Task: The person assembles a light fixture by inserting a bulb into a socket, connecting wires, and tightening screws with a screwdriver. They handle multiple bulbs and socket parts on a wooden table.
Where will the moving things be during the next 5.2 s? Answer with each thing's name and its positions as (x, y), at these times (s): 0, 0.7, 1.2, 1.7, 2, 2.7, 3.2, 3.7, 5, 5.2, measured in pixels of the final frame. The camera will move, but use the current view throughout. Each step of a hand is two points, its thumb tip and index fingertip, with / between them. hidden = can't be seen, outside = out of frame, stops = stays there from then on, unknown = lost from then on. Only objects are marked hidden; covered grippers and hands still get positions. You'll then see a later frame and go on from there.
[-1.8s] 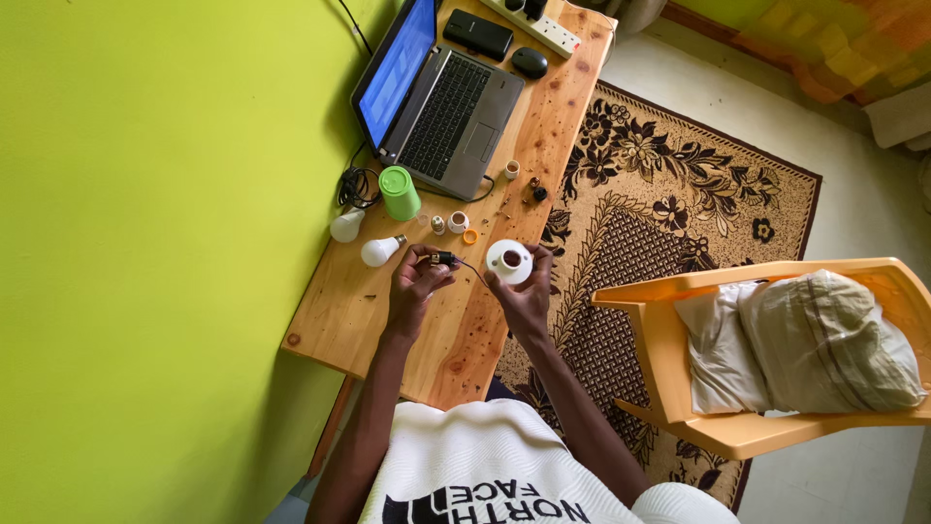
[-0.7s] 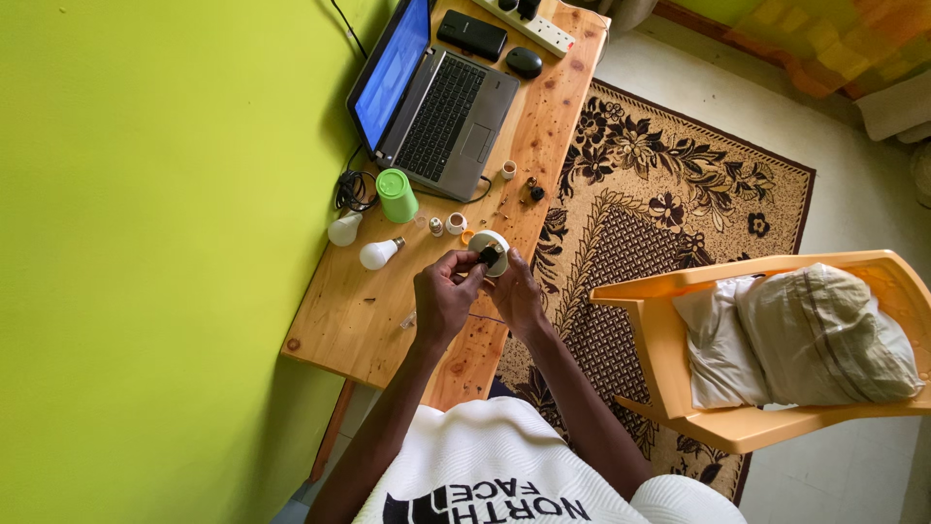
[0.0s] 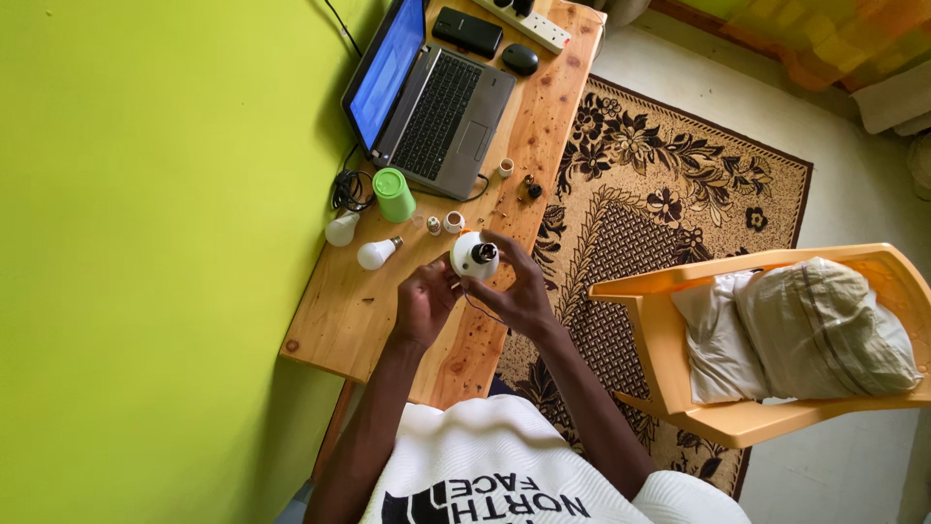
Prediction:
white round lamp holder base: (471, 255) (468, 249) (466, 248) (477, 249) (500, 259) (502, 266) (482, 254) (469, 258) (489, 265) (494, 278)
black bulb socket with wire: (483, 253) (483, 262) (477, 262) (491, 261) (503, 263) (502, 269) (502, 256) (482, 263) (494, 266) (495, 276)
left hand: (438, 266)/(463, 257) (463, 268)/(465, 252) (462, 265)/(460, 261) (476, 266)/(471, 251) (497, 293)/(510, 268) (498, 305)/(518, 279) (485, 280)/(469, 271) (473, 277)/(470, 258) (480, 281)/(483, 290) (480, 288)/(484, 296)
right hand: (464, 284)/(481, 232) (478, 277)/(488, 252) (477, 276)/(483, 257) (492, 272)/(495, 265) (531, 270)/(507, 265) (521, 277)/(502, 271) (502, 263)/(503, 251) (473, 280)/(484, 250) (496, 283)/(518, 248) (494, 286)/(493, 266)

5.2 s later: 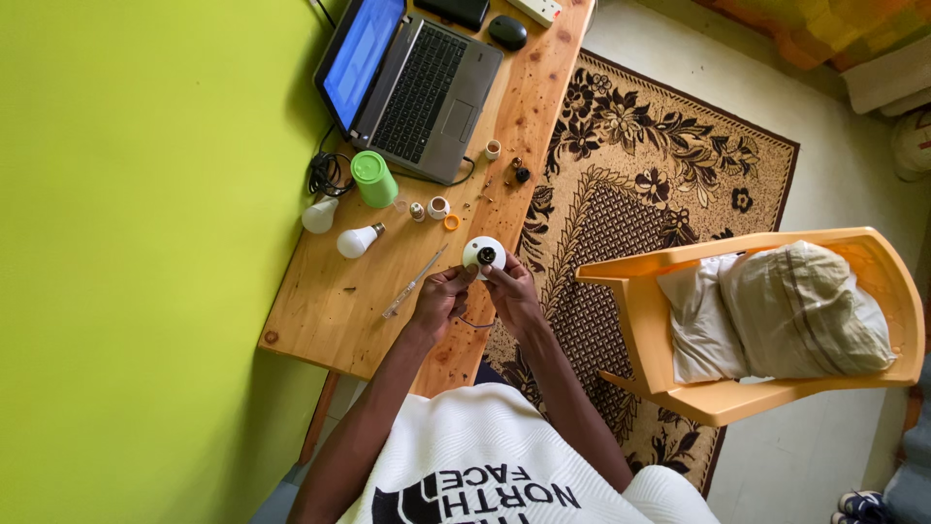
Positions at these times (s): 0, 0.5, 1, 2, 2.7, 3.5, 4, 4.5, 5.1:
white round lamp holder base: (484, 258) (479, 262) (505, 251) (495, 240) (486, 249) (488, 255) (488, 257) (483, 248) (478, 253)
black bulb socket with wire: (486, 256) (481, 261) (497, 245) (484, 242) (476, 256) (475, 258) (472, 262) (470, 254) (463, 261)
orange retaining ring: (451, 221) (451, 221) (464, 226) (489, 235) (489, 245) (489, 256) (487, 261) (479, 251) (475, 256)
left hand: (470, 268)/(474, 277) (470, 273)/(463, 280) (453, 228)/(449, 219) (483, 247)/(476, 229) (466, 253)/(474, 259) (482, 267)/(468, 252) (476, 274)/(476, 244) (469, 257)/(467, 252) (470, 270)/(463, 256)
right hand: (485, 267)/(484, 245) (479, 272)/(480, 258) (500, 260)/(501, 248) (485, 254)/(490, 249) (484, 263)/(483, 259) (494, 259)/(486, 259) (482, 265)/(482, 259) (479, 263)/(480, 254) (474, 271)/(471, 264)

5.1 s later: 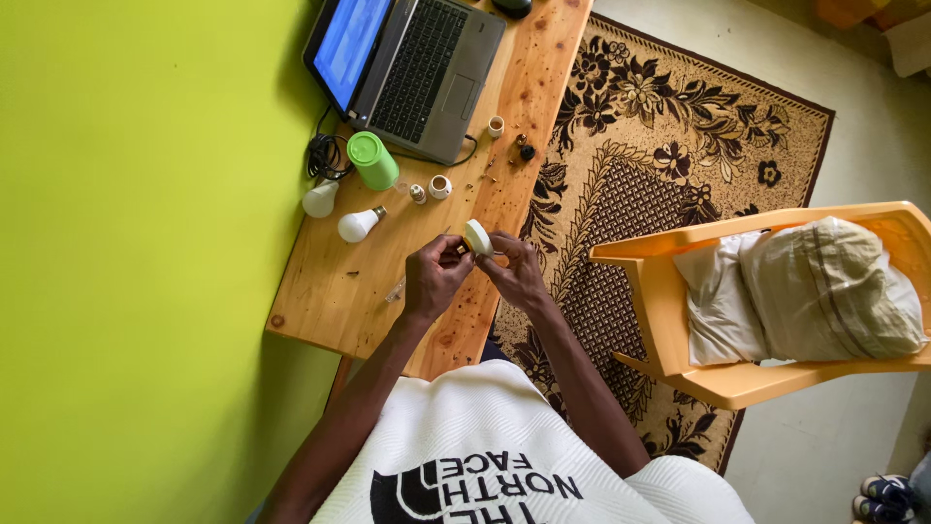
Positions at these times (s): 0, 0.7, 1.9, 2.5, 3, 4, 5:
white round lamp holder base: (479, 239) (480, 231) (486, 235) (481, 240) (481, 240) (478, 249) (460, 243)
left hand: (471, 257)/(464, 242) (475, 250)/(460, 244) (480, 251)/(471, 237) (479, 257)/(464, 250) (485, 258)/(474, 263) (483, 263)/(478, 271) (460, 254)/(455, 267)
right hand: (476, 258)/(473, 250) (482, 253)/(480, 241) (489, 244)/(485, 250) (481, 254)/(477, 251) (482, 256)/(475, 246) (483, 265)/(477, 253) (472, 263)/(471, 261)

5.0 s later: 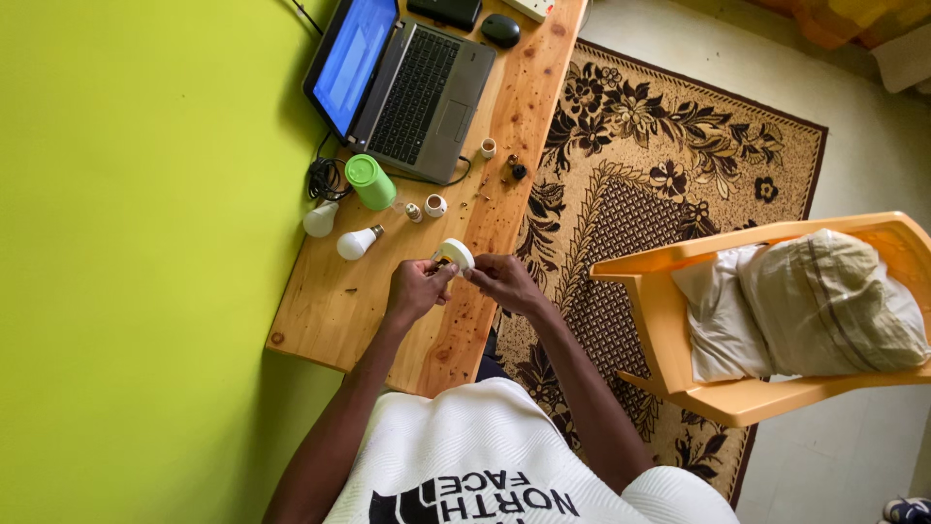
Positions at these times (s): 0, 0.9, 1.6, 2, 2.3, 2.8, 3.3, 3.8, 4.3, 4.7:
white round lamp holder base: (455, 255) (452, 243) (465, 257) (472, 257) (487, 254) (499, 254) (496, 247) (496, 247) (484, 241) (479, 239)
black bulb socket with wire: (444, 263) (455, 237) (466, 254) (478, 249) (492, 245) (501, 244) (495, 238) (492, 237) (477, 234) (468, 236)
orange retaining ring: hidden (454, 241) (466, 258) (476, 254) (490, 251) (498, 250) (495, 244) (495, 243) (481, 238) (474, 237)
white lamp holder collar: (435, 205) (435, 205) (435, 205) (435, 205) (435, 205) (435, 205) (440, 205) (445, 205) (447, 221) (446, 231)
left hand: (456, 266)/(452, 279) (450, 251)/(447, 245) (464, 266)/(461, 257) (468, 271)/(469, 259) (440, 266)/(435, 248) (445, 221)/(436, 226) (438, 211)/(442, 188) (448, 215)/(435, 187) (451, 224)/(437, 226) (450, 242)/(438, 215)
right hand: (468, 274)/(467, 272) (477, 257)/(467, 263) (477, 266)/(472, 274) (488, 261)/(478, 267) (500, 260)/(490, 266) (509, 252)/(496, 258) (505, 252)/(497, 258) (503, 247)/(496, 260) (491, 245)/(491, 249) (482, 246)/(485, 250)

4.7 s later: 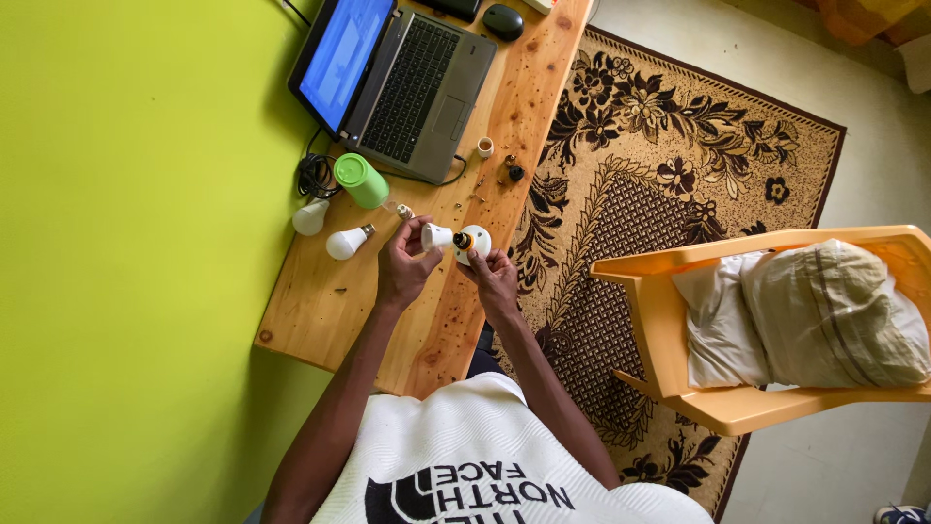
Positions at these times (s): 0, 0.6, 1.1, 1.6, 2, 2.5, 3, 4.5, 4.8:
orange retaining ring: (467, 242) (454, 243) (448, 251) (447, 253) (456, 249) (464, 250) hidden hidden hidden
white lamp holder collar: (436, 237) (433, 246) (434, 257) (428, 257) (438, 253) (451, 249) (450, 254) (440, 259) (433, 265)
left hand: (440, 248)/(430, 220) (437, 253)/(429, 239) (422, 246)/(428, 270) (430, 266)/(423, 257) (436, 278)/(425, 233) (448, 281)/(430, 223) (463, 282)/(435, 236) (444, 263)/(437, 245) (447, 261)/(443, 266)
right hand: (475, 252)/(478, 256) (458, 259)/(464, 261) (456, 266)/(467, 268) (451, 269)/(459, 267) (461, 263)/(465, 257) (469, 261)/(465, 253) (467, 264)/(465, 256) (462, 268)/(471, 271) (456, 266)/(467, 271)

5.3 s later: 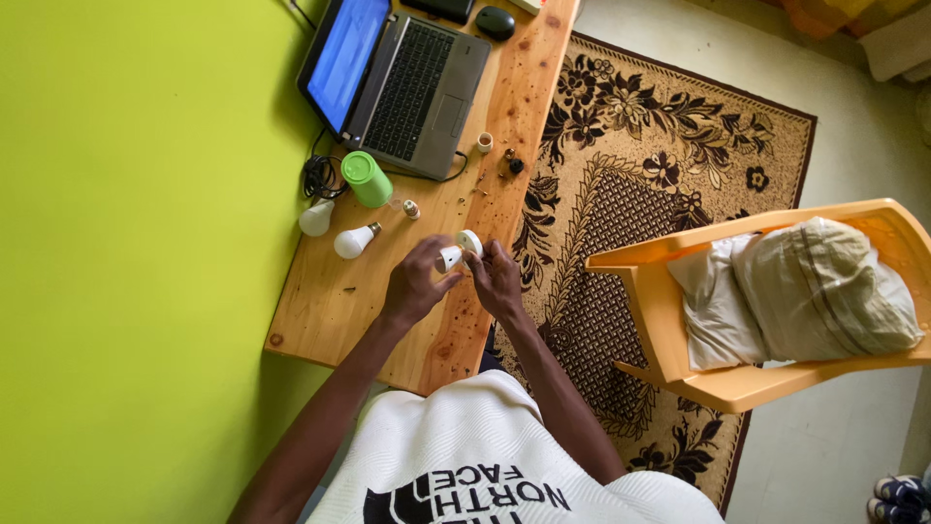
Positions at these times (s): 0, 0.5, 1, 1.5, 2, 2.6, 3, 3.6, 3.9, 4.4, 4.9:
white round lamp holder base: (468, 245) (469, 252) (467, 252) (467, 255) (466, 255) (468, 253) (463, 255) (459, 254) (451, 254) stops
left hand: (457, 274)/(444, 242) (446, 276)/(454, 248) (444, 262)/(433, 242) (449, 277)/(444, 249) (448, 273)/(442, 259) (447, 274)/(454, 238) (456, 267)/(441, 248) (444, 268)/(446, 241) (435, 256)/(436, 242) (444, 263)/(436, 241) (448, 263)/(435, 240)

